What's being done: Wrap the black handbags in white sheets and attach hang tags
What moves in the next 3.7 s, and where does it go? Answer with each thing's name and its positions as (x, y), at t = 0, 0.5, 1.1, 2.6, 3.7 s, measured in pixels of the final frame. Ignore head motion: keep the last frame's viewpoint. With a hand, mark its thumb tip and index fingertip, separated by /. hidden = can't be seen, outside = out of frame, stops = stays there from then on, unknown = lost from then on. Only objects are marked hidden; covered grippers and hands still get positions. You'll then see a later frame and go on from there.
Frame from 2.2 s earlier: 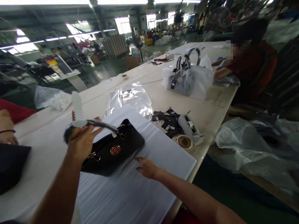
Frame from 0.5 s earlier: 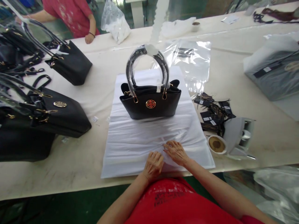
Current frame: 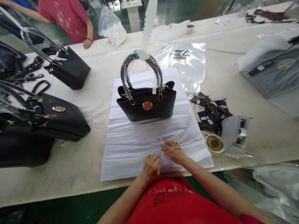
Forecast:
black handbag with gold emblem: (147, 106) (147, 106) (147, 106) (149, 98) (151, 125)
white wrapping sheet: (152, 134) (152, 134) (154, 134) (146, 96) (145, 100)
left hand: (159, 164)/(160, 164) (163, 159)/(165, 162) (155, 147)/(157, 147) (154, 102)/(150, 83) (157, 129)/(162, 127)
right hand: (163, 150)/(162, 147) (164, 149)/(162, 147) (173, 146)/(168, 147) (147, 69)/(154, 65) (169, 112)/(167, 114)

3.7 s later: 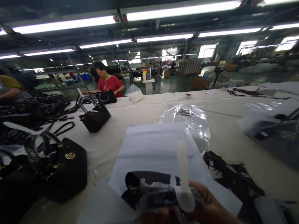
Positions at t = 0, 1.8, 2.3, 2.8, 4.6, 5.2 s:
black handbag with gold emblem: (161, 199) (165, 188) (164, 202) (163, 207) (159, 197) (157, 197)
white wrapping sheet: (156, 165) (152, 161) (156, 199) (161, 214) (157, 206) (153, 198)
left hand: (167, 206)/(174, 204) (166, 196)/(168, 193) (162, 201)/(169, 193) (158, 204)/(162, 195) (154, 216)/(163, 202) (149, 217)/(159, 205)
right hand: (190, 213)/(186, 208) (155, 148)/(160, 152) (167, 206)/(165, 193) (160, 205)/(159, 197) outside (157, 204)/(158, 213)

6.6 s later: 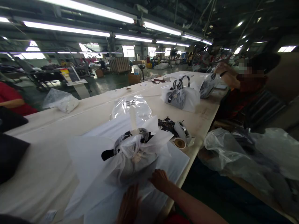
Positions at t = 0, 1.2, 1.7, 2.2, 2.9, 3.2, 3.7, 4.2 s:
black hang tag: hidden hidden (171, 134) (185, 121) (164, 142) (164, 146) (164, 150) (155, 177)
right hand: (150, 179)/(151, 178) (173, 137)/(168, 135) (174, 129)/(172, 131) (183, 124)/(181, 124) (164, 146)/(163, 146) (164, 149)/(163, 149) (164, 152)/(163, 151) (162, 169)/(166, 177)

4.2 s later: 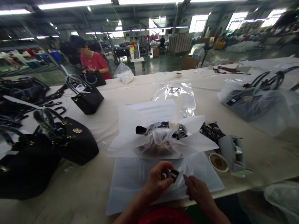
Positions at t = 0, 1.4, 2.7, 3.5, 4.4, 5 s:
black handbag with gold emblem: (161, 142) (156, 141) (153, 142) (153, 141) (149, 140) (149, 140)
black hang tag: (172, 175) (155, 154) (153, 152) (153, 151) (157, 164) (146, 164)
left hand: (174, 182)/(173, 168) (142, 138)/(147, 133) (147, 135)/(149, 134) (143, 131)/(143, 134) (145, 147)/(145, 150) (146, 154)/(141, 156)
right hand: (183, 174)/(184, 183) (148, 135)/(147, 138) (151, 136)/(151, 141) (152, 138)/(151, 139) (151, 145)/(152, 146) (146, 163)/(146, 160)

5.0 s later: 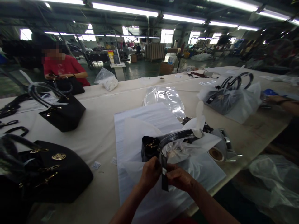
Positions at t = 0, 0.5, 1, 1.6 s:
black hang tag: (165, 177) (164, 156) (165, 149) (163, 148)
left hand: (159, 166)/(156, 169) (158, 171)/(156, 169) (165, 177)/(166, 163) (161, 165)/(162, 160)
right hand: (168, 176)/(164, 172) (165, 156)/(169, 155) (164, 155)/(165, 158) (161, 163)/(164, 153)

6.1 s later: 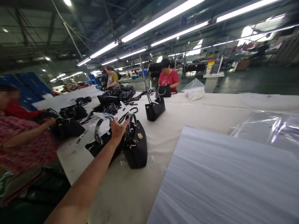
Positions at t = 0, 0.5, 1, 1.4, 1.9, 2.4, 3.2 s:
black handbag with gold emblem: (135, 144) (138, 145) (196, 186) outside outside (273, 223) (273, 223)
white wrapping sheet: (229, 184) (229, 184) (229, 184) (229, 184) (229, 184) (229, 184) outside
left hand: (129, 121)/(121, 119) (136, 113)/(136, 115) (197, 114)/(207, 122) outside outside outside outside

